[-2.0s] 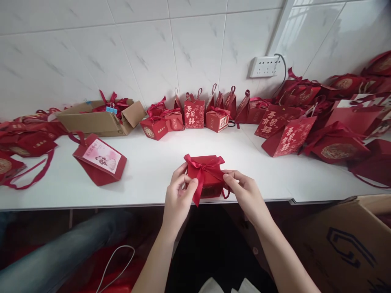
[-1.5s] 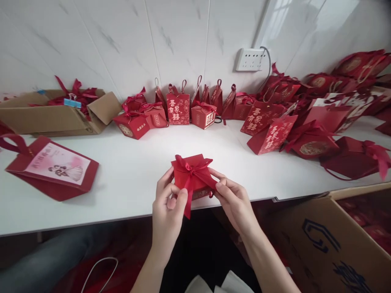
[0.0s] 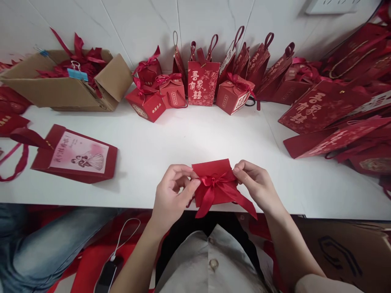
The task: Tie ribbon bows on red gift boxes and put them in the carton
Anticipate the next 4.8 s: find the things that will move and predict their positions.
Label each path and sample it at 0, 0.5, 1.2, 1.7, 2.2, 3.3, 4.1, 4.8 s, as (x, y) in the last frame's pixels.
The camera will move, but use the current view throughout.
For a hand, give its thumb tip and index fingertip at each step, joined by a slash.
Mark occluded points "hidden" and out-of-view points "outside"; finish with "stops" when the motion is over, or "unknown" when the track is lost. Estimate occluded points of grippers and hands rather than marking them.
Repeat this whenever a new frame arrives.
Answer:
left hand: (197, 178)/(191, 174) (197, 175)/(196, 177) (200, 174)/(194, 179) (197, 175)/(193, 182) (205, 183)/(209, 170) (217, 184)/(208, 163) (215, 178)/(209, 162) (215, 177)/(209, 162)
right hand: (232, 167)/(237, 180) (232, 166)/(238, 179) (235, 171)/(240, 186) (233, 167)/(240, 180) (211, 218)/(207, 213) (247, 197)/(245, 187) (241, 196)/(252, 217) (251, 204)/(265, 225)

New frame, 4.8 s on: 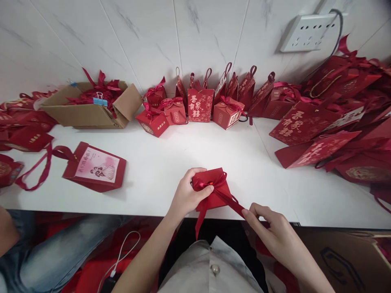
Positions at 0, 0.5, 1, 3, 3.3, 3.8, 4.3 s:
red gift box with ribbon bow and cord handle: (211, 189) (211, 189) (210, 189) (216, 187) (216, 185) (217, 184) (218, 191)
left hand: (211, 185)/(206, 172) (194, 178)/(192, 179) (193, 180)/(189, 195) (204, 179)/(203, 186) (199, 177)/(197, 180) (219, 195)/(228, 198) (193, 175)/(196, 180)
right hand: (243, 209)/(256, 229) (219, 166)/(234, 183) (228, 173)/(231, 188) (208, 186)/(216, 164) (215, 201)/(231, 164) (217, 200)/(232, 165) (219, 213)/(237, 171)

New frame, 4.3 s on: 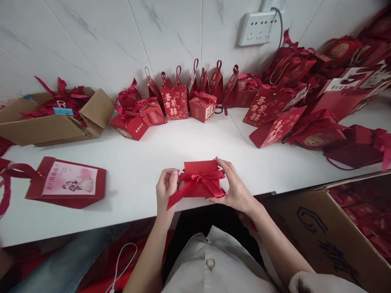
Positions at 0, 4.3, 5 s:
red gift box with petal flaps and ribbon: (129, 125) (150, 150) (200, 187)
left hand: (175, 169)/(180, 174) (147, 160)/(139, 134) (179, 181)/(174, 194)
right hand: (205, 199)/(214, 157) (206, 205)/(203, 202) (216, 171)/(219, 180)

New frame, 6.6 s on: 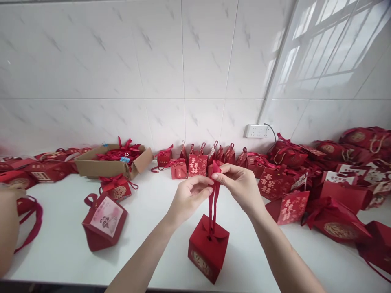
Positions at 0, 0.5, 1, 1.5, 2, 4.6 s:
red gift box with petal flaps and ribbon: (208, 247) (204, 234) (204, 239) (203, 243) (205, 242) (204, 239)
left hand: (213, 189)/(213, 185) (166, 201)/(163, 196) (193, 229)/(192, 229) (199, 237)/(199, 235) (199, 232)/(200, 233) (188, 178)/(184, 187)
right hand: (210, 175)/(217, 178) (263, 186)/(272, 193) (233, 225)/(232, 230) (208, 231)/(207, 237) (210, 233)/(209, 236) unknown

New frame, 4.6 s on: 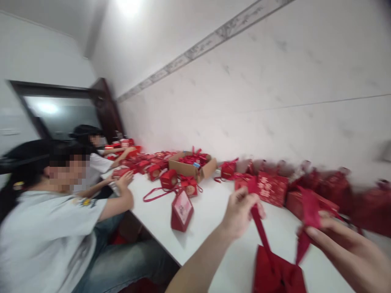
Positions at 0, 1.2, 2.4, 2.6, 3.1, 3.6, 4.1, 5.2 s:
red gift box with petal flaps and ribbon: (279, 274) (290, 278) (293, 282) (292, 282) (289, 280) (291, 280) (281, 279) (283, 279)
left hand: (259, 193)/(253, 202) (281, 197)/(276, 204) (296, 208)/(290, 216) (289, 205)/(289, 212) (279, 225)/(293, 242) (276, 223)/(289, 232) (224, 230)/(222, 233) (253, 250)/(236, 252)

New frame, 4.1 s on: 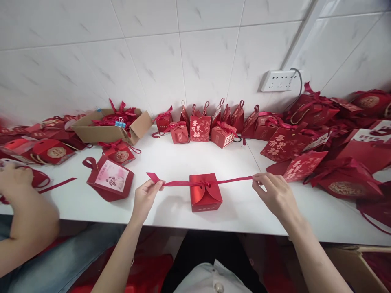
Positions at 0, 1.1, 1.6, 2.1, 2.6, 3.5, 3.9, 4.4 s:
left hand: (163, 183)/(163, 186) (186, 186)/(175, 194) (184, 189)/(172, 196) (192, 187)/(185, 195) (193, 188)/(187, 194) (201, 181)/(203, 183) (205, 181)/(205, 191) (205, 181)/(207, 191)
right hand: (257, 180)/(253, 184) (229, 184)/(237, 194) (229, 189)/(239, 197) (214, 182)/(219, 189) (204, 181)/(198, 185) (206, 181)/(214, 181) (209, 182)/(211, 184) (213, 180)/(212, 183)

